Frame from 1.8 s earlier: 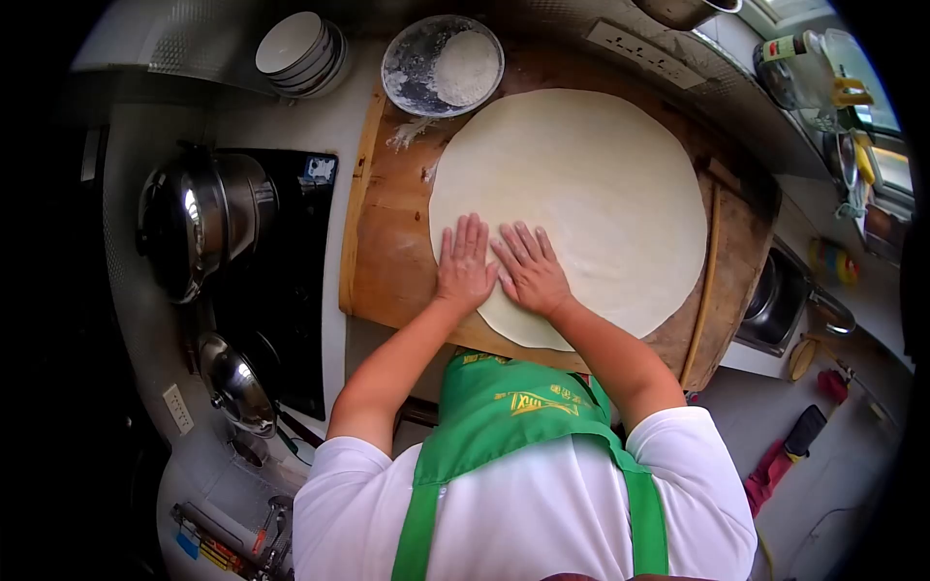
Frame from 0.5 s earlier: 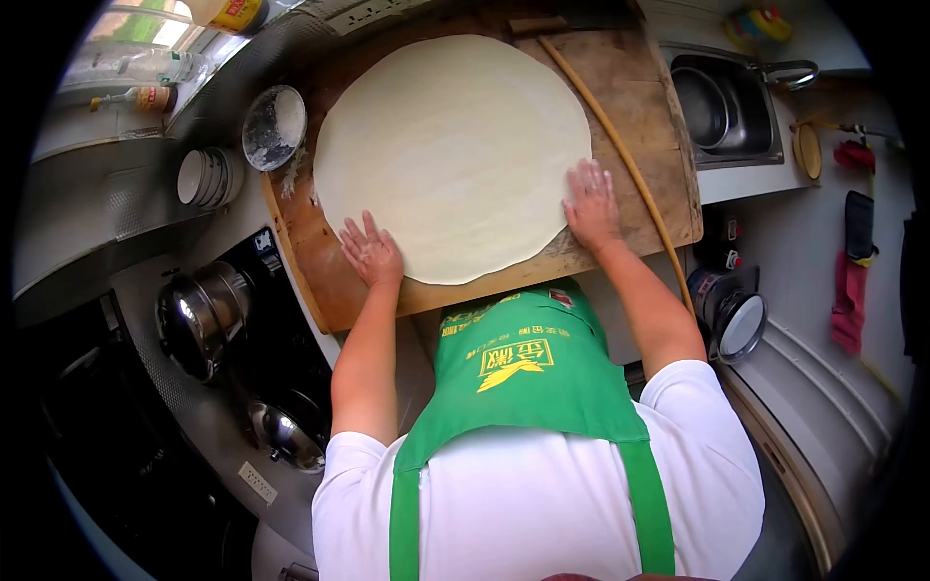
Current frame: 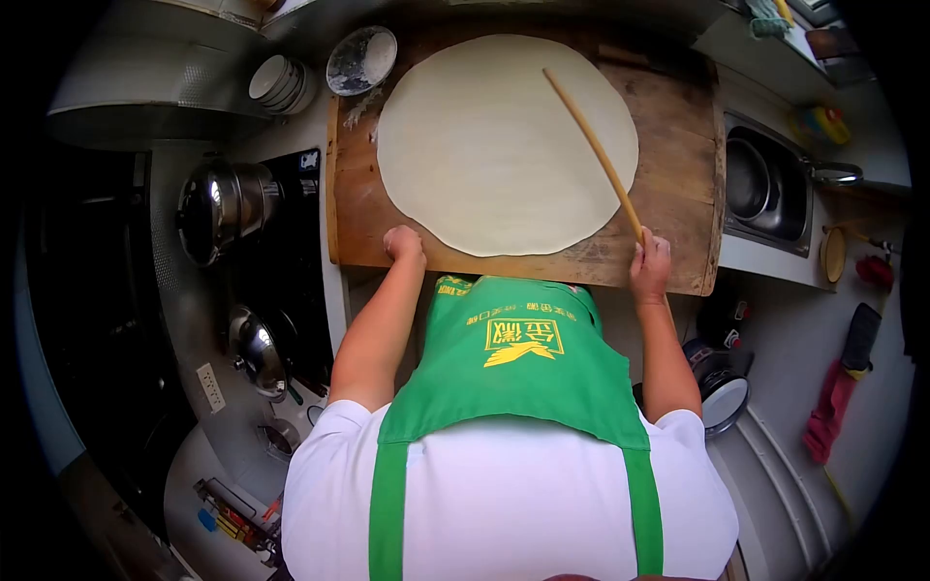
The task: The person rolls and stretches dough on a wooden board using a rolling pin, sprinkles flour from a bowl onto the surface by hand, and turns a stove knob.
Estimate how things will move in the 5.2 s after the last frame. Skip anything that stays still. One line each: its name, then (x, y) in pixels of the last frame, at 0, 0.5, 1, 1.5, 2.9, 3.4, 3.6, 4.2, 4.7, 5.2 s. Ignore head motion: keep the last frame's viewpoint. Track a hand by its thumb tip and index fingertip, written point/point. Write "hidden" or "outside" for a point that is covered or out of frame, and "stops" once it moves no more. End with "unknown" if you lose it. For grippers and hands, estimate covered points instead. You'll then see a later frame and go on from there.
round dough sheet: (507, 145) (507, 145) (506, 142) (505, 136) (505, 142) (509, 118) (510, 108) (487, 108) (436, 127) (477, 185)
long wooden rolling pin: (604, 163) (510, 221) (513, 233) (508, 214) (511, 225) (511, 189) (511, 156) (487, 156) (435, 174) (485, 239)
left hand: (401, 228)/(399, 227) (439, 251)/(444, 250) (464, 234)/(477, 250) (463, 197)/(459, 188) (493, 246)/(501, 210) (490, 204)/(488, 164) (485, 137)/(466, 103) (435, 158)/(437, 143) (379, 176)/(380, 167) (443, 249)/(445, 229)
right hand: (638, 246)/(643, 228) (510, 228)/(502, 211) (534, 261)/(533, 236) (541, 202)/(540, 185) (519, 237)/(520, 207) (523, 189)/(544, 153) (528, 139)/(548, 107) (535, 166)/(533, 144) (467, 187)/(469, 168) (537, 249)/(533, 227)

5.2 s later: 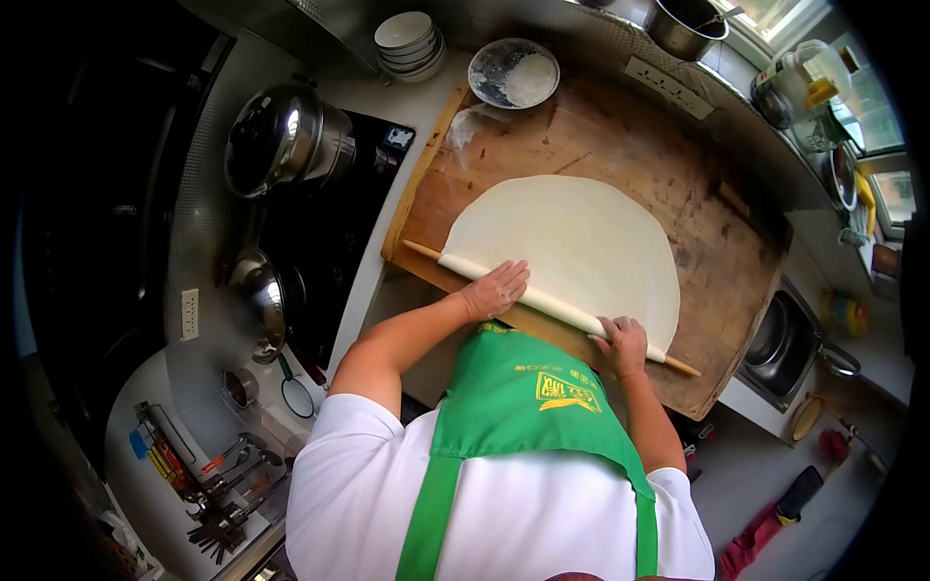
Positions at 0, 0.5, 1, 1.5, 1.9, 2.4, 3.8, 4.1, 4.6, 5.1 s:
round dough sheet: (567, 254) (558, 252) (558, 252) (558, 252) (558, 252) (558, 252) (558, 252) (558, 252) (568, 247) (578, 272)
long wooden rolling pin: (549, 305) (548, 338) stops
metal bowl of flour: (513, 74) (513, 74) (519, 82) (646, 202) (654, 225) (663, 232) (625, 160) (558, 102) (538, 93) (538, 93)
left hand: (512, 300)/(521, 282) (493, 233)/(487, 195) (465, 141)/(440, 109) (550, 204)/(569, 158) (514, 95)/(493, 62) (573, 187)/(590, 140) (593, 214)/(607, 183) (519, 200)/(528, 184) (530, 209)/(526, 185) (541, 229)/(537, 218)
right hand: (596, 338)/(602, 319) (591, 307)/(601, 284) (537, 108)/(533, 105) (653, 246)/(654, 237) (657, 269)/(658, 261) (662, 277)/(665, 270) (643, 203)/(642, 197) (582, 128)/(579, 129) (585, 159)/(595, 153) (622, 212)/(628, 208)

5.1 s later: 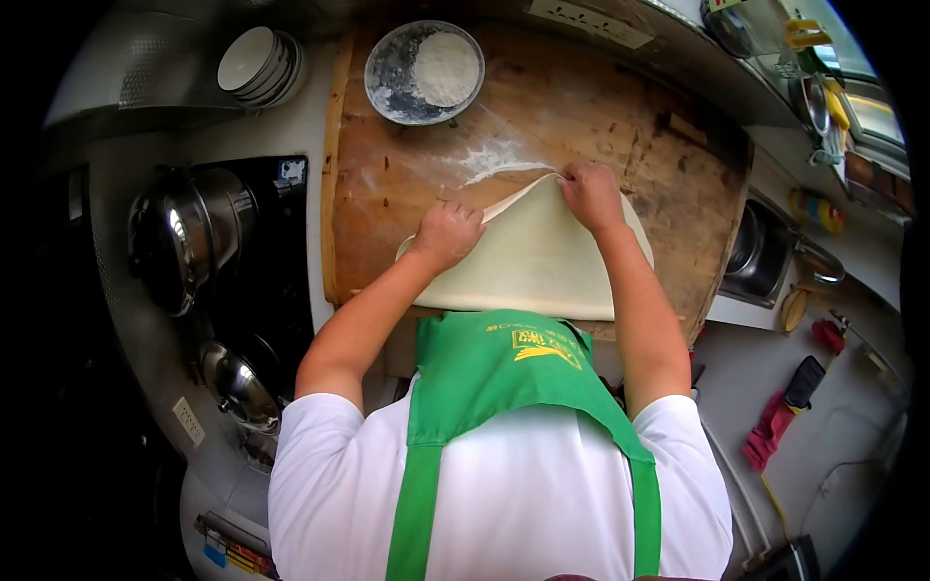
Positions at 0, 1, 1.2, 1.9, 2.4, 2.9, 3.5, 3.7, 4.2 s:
round dough sheet: (530, 259) (527, 274) (539, 273) (569, 261) (532, 278) (558, 286) (545, 281) stops
left hand: (477, 229)/(468, 217) (489, 268)/(499, 245) (496, 266)/(506, 247) (461, 250)/(468, 235) (509, 197)/(524, 158) (608, 274)/(633, 276) (430, 211)/(443, 180) (471, 263)/(483, 225) (515, 285)/(540, 261)
right hand: (562, 184)/(568, 178) (490, 163)/(510, 127) (602, 200)/(634, 175) (462, 227)/(455, 199) (608, 268)/(622, 247) (608, 289)/(618, 284) (612, 286)/(627, 269) (589, 303)/(603, 280) (580, 294)/(580, 272)

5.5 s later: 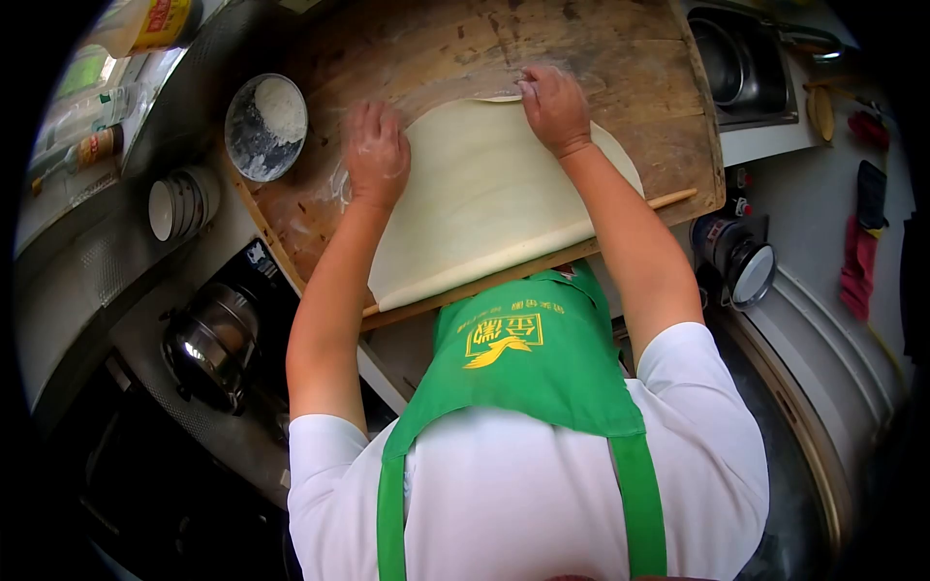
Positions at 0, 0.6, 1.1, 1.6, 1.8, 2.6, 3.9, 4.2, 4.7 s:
round dough sheet: (491, 196) (501, 205) (500, 197) (506, 199) (503, 196) (488, 171) (431, 106) (402, 130) (365, 201)
long wooden rolling pin: (529, 250) (529, 250) (529, 250) (524, 251) (521, 247) (502, 205) (440, 109) (416, 133) (377, 192)
left hand: (418, 145)/(410, 118) (445, 173)/(418, 135) (451, 252)/(431, 216) (469, 283)/(458, 256) (473, 281)/(448, 256) (485, 209)/(453, 170) (373, 165)/(346, 146) (353, 198)/(326, 177) (348, 273)/(318, 265)
right hand: (519, 99)/(525, 82) (464, 158)/(467, 113) (548, 244)/(557, 206) (561, 248)/(567, 215) (560, 243)/(572, 206) (521, 196)/(520, 151) (496, 65)/(505, 23) (507, 80)/(480, 52) (423, 137)/(393, 121)

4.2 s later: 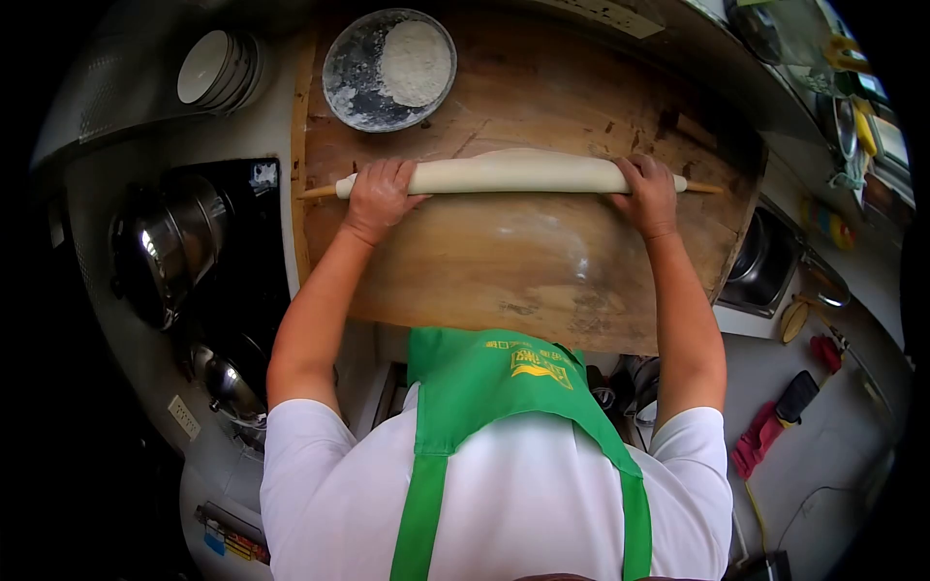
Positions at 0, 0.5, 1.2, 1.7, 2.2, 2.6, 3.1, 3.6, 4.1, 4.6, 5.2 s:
round dough sheet: (511, 173) (431, 208) (563, 310) (580, 278) (574, 290) (579, 286) (570, 291) (573, 286) (580, 252) (588, 239) (590, 244)
long wooden rolling pin: (511, 176) (436, 207) (563, 316) (582, 280) (577, 292) (585, 289) (577, 293) (579, 288) (588, 255) (593, 245) (587, 263)
left hand: (419, 196)/(412, 162) (361, 255)/(340, 234) (514, 313)/(510, 285) (583, 238)/(580, 204) (534, 261)/(530, 221) (513, 247)/(502, 204) (471, 258)/(452, 216) (456, 245)/(432, 203) (560, 229)/(556, 184) (534, 188)/(517, 140) (565, 195)/(565, 148)
right hand: (615, 192)/(618, 160) (524, 191)/(512, 161) (593, 335)/(612, 309) (609, 244)/(631, 216) (625, 280)/(645, 256) (649, 273)/(667, 250) (655, 289)/(671, 266) (674, 284)/(689, 261) (594, 250)/(613, 219) (642, 213)/(677, 188) (654, 221)/(686, 202)

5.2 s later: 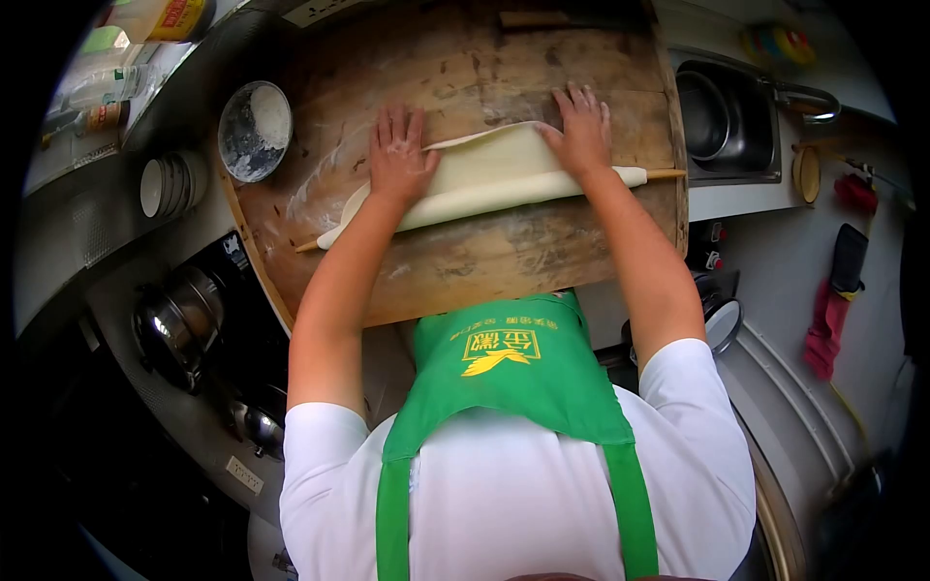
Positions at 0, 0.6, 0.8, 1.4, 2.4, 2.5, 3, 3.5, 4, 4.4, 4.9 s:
round dough sheet: (482, 177) (476, 156) (481, 173) (475, 165) (469, 160) (468, 167) (367, 199) (455, 255) (466, 243) (463, 237) (464, 235)
long wooden rolling pin: (487, 196) (485, 160) (487, 192) (481, 174) (475, 167) (475, 175) (381, 206) (466, 269) (470, 251) (470, 245) (469, 241)
left hand: (432, 146)/(407, 108) (455, 135)/(432, 96) (451, 187)/(430, 146) (385, 176)/(349, 146) (353, 197)/(329, 167) (392, 224)/(374, 190) (299, 253)/(285, 231) (448, 298)/(427, 264) (456, 243)/(430, 205) (413, 251)/(376, 221) (373, 261)/(335, 234)
right hand: (543, 123)/(565, 86) (486, 125)/(498, 83) (510, 183)/(513, 142) (557, 133)/(567, 103) (584, 129)/(600, 95) (571, 167)/(570, 132) (458, 197)/(451, 173) (522, 280)/(514, 245) (485, 241)/(480, 209) (519, 219)/(521, 186) (570, 195)/(569, 163)

